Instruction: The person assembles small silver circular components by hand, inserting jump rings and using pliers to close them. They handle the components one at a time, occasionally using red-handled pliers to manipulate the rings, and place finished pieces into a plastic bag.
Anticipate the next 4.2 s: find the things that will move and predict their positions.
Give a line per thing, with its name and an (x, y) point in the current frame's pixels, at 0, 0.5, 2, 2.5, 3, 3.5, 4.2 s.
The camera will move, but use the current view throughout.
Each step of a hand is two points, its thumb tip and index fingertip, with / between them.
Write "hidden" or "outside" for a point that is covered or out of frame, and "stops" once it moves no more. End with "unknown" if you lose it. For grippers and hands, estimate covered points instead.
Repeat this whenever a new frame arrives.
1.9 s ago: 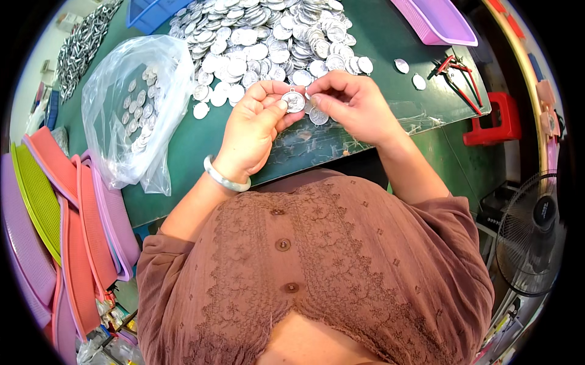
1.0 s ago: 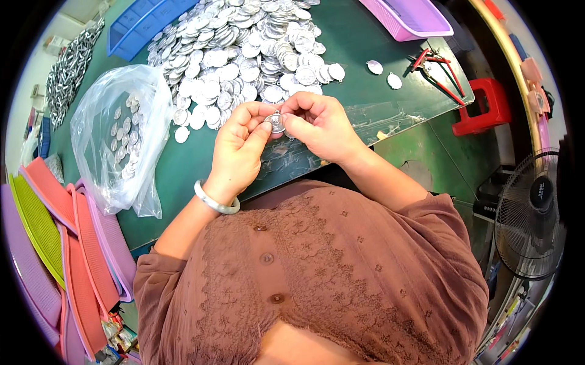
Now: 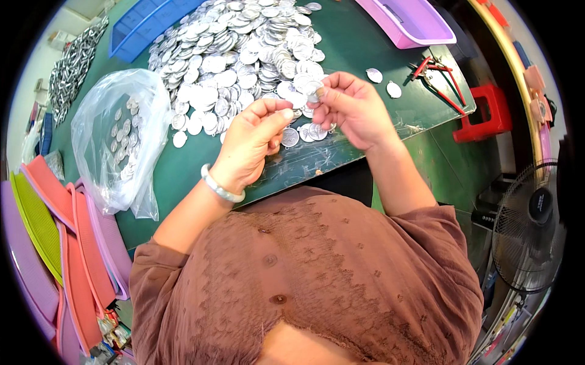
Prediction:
round silver pendant: (313, 90) (282, 116) (265, 114) hidden hidden hidden hidden
round silver pendant: hidden (322, 84) (280, 116) (276, 124) (276, 126) (272, 121) (224, 112)
round silver pendant: hidden hidden hidden hidden hidden (286, 111) (236, 139)
left hand: (288, 112)/(291, 108) (273, 112)/(275, 115) (270, 118)/(271, 110) (272, 121)/(274, 119) (276, 121)/(283, 117) (271, 115)/(280, 110) (215, 112)/(223, 102)
right hand: (323, 89)/(320, 89) (330, 88)/(326, 77) (306, 105)/(294, 111) (300, 112)/(300, 117) (331, 84)/(336, 80) (303, 108)/(298, 112) (247, 143)/(248, 143)

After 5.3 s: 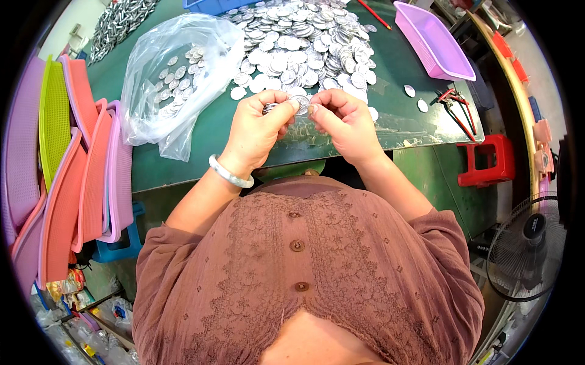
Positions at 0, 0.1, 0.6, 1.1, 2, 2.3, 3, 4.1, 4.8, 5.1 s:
round silver pendant: hidden hidden hidden hidden hidden hidden (360, 118) (356, 118) (340, 114) (331, 110)
round silver pendant: (300, 105) (301, 107) (307, 122) (322, 126) (338, 128) (336, 128) (310, 128) (316, 112) hidden hidden
round silver pendant: hidden hidden hidden hidden hidden hidden (352, 117) (332, 110) (311, 114) (302, 108)
left hand: (295, 104)/(295, 104) (294, 106)/(296, 106) (292, 116)/(300, 119) (304, 121)/(312, 128) (324, 126)/(325, 125) (326, 124)/(327, 129) (317, 116)/(319, 106) (334, 110)/(331, 110) (336, 112)/(337, 111) (326, 107)/(327, 109)
right hand: (313, 109)/(309, 107) (314, 115)/(312, 111) (321, 129)/(321, 128) (339, 132)/(336, 135) (360, 135)/(350, 132) (361, 131)/(352, 127) (364, 129)/(365, 114) (358, 119)/(357, 107) (349, 115)/(347, 113) (340, 113)/(337, 112)

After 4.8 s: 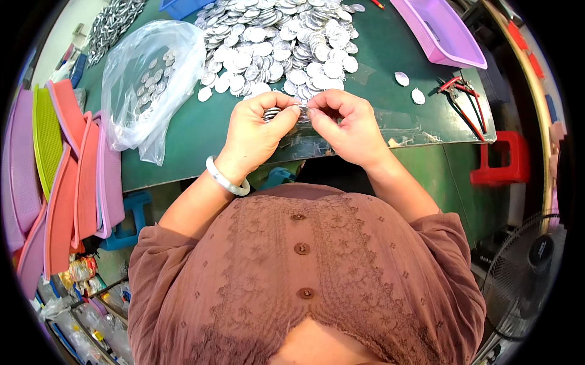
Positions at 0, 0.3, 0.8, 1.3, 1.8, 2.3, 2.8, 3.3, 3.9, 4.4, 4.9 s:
round silver pendant: (303, 111) (292, 108) (279, 109) (290, 93) (288, 88) (291, 85) (389, 105) (394, 111) (395, 111) (397, 105) (398, 100)
round silver pendant: (272, 113) (264, 106) (256, 99) hidden hidden hidden hidden hidden hidden hidden hidden
left hand: (296, 110)/(300, 108) (285, 104)/(288, 107) (275, 97)/(279, 103) (280, 86)/(282, 88) (277, 83)/(280, 83) (277, 85)/(282, 83) (272, 93)/(280, 95) (268, 98)/(276, 99) (270, 101)/(278, 101) (270, 102)/(278, 102) (272, 106)/(281, 106)
right hand: (312, 113)/(312, 110) (300, 111)/(300, 110) (286, 106)/(283, 103) (303, 88)/(298, 88) (299, 89)/(295, 87) (303, 89)/(300, 84) (398, 106)/(396, 108) (407, 117)/(410, 117) (394, 119)/(404, 114) (395, 115)/(406, 112) (396, 108)/(405, 107)

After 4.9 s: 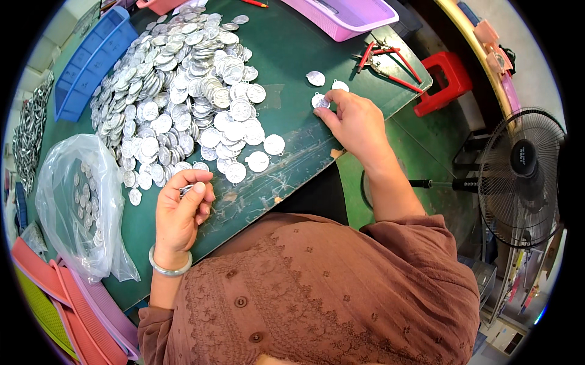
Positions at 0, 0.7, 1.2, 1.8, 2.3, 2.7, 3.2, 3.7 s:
red-handled needle-nose pliers: (374, 51) (374, 51) (371, 50) (374, 46) (419, 51) (407, 50) (279, 114) (207, 204)
round silver pendant: (315, 78) (315, 78) (315, 78) (315, 78) (309, 62) (268, 108) (198, 209) (163, 219)
left hand: (200, 184)/(208, 177) (177, 191)/(175, 171) (86, 203)/(78, 191) (304, 84)/(289, 72) (315, 70)/(307, 68) (345, 135)/(338, 126) (194, 196)/(195, 191) (164, 217)/(160, 196)
right hand: (322, 112)/(331, 105) (324, 85)/(323, 77) (391, 65)/(388, 60) (394, 54)/(395, 50) (427, 58)/(420, 60) (424, 86)/(409, 85) (258, 174)/(254, 185) (230, 241)/(245, 232)

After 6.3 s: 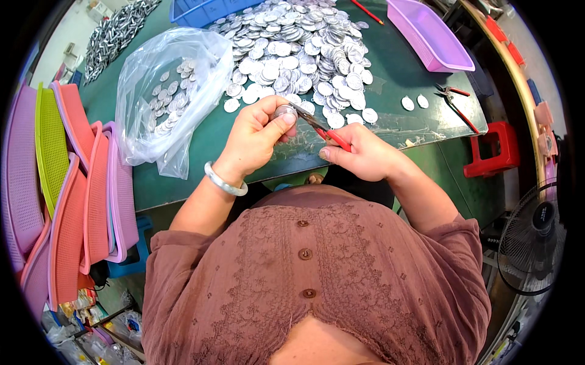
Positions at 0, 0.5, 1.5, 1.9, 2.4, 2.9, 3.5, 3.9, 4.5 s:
red-handled needle-nose pliers: (317, 126) (312, 123) (315, 119) (315, 119) (314, 118) (309, 121) (310, 117) (316, 108) (308, 113)
round silver pendant: (285, 115) (281, 115) (280, 108) (282, 109) (282, 111) (279, 111) (282, 99) (267, 104) (274, 107)
left hand: (293, 114)/(296, 116) (289, 115)/(290, 119) (286, 107)/(291, 112) (288, 108)/(290, 113) (290, 110)/(293, 120) (289, 110)/(290, 121) (290, 96)/(293, 106) (272, 106)/(282, 107) (281, 108)/(286, 113)
right hand: (324, 155)/(338, 161) (320, 151)/(335, 154) (326, 150)/(335, 154) (326, 150)/(336, 152) (326, 149)/(341, 150) (322, 149)/(334, 151) (318, 134)/(326, 133) (325, 138)/(336, 136) (322, 145)/(336, 140)

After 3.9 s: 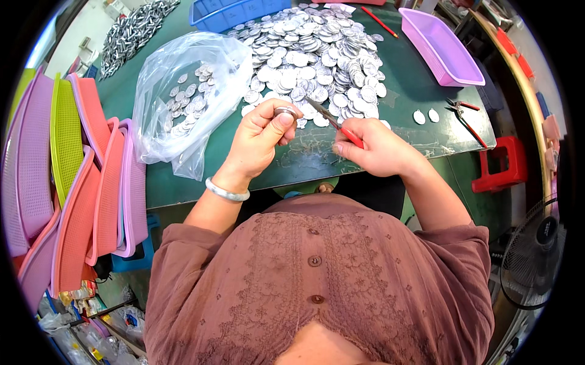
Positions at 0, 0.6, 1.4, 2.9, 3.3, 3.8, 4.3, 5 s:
red-handled needle-nose pliers: (331, 119) (324, 124) (320, 124) (452, 108) (443, 107) (344, 121) (340, 119) (339, 123)
round silver pendant: (285, 113) (291, 116) (289, 117) (282, 85) (295, 88) (309, 107) (313, 114) (315, 117)
left hand: (290, 115)/(299, 117) (298, 118)/(303, 122) (295, 115)/(298, 126) (287, 94)/(292, 76) (297, 95)/(292, 72) (312, 104)/(307, 102) (318, 112)/(312, 111) (323, 116)/(329, 126)
right hand: (339, 149)/(349, 147) (335, 155)/(349, 150) (331, 147)/(344, 148) (446, 121)/(458, 125) (434, 122)/(445, 125) (346, 146)/(363, 123) (347, 144)/(361, 124) (357, 145)/(361, 130)

